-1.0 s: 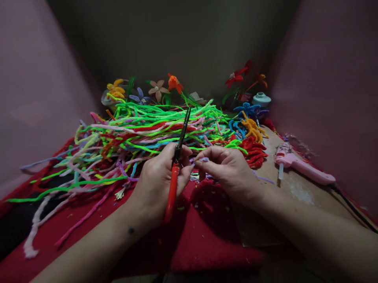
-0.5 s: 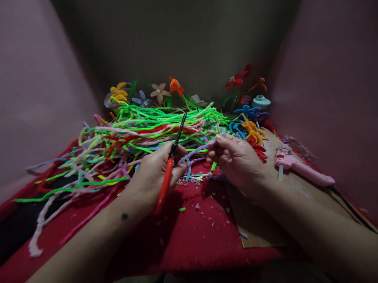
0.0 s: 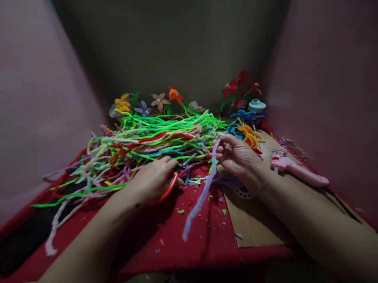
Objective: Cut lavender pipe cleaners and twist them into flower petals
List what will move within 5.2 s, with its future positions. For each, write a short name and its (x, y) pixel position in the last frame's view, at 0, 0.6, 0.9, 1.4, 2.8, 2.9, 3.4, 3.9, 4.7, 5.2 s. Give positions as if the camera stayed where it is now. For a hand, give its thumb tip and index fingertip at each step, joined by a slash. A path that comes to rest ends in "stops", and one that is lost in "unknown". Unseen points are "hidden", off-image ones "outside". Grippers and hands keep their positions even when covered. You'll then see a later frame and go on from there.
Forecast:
lavender pipe cleaner: (207, 185) (181, 173) (185, 145) (185, 154) (193, 136) (192, 137) (188, 145) stops
left hand: (181, 176)/(178, 173) (193, 172)/(204, 163) (158, 136)/(172, 139) (153, 135)/(163, 131) (153, 115)/(166, 111) (157, 117)/(170, 113) (189, 121)/(193, 127) (192, 131)/(198, 137) (187, 129)/(195, 134) (187, 128)/(194, 134)
right hand: (217, 135)/(221, 138) (212, 141)/(214, 143) (217, 136)/(219, 138) (214, 136)/(214, 143) (202, 134)/(200, 128) (200, 133)/(199, 129) (189, 142)/(187, 143) (188, 156)/(191, 163) (193, 157)/(188, 155) (191, 156)/(193, 153)

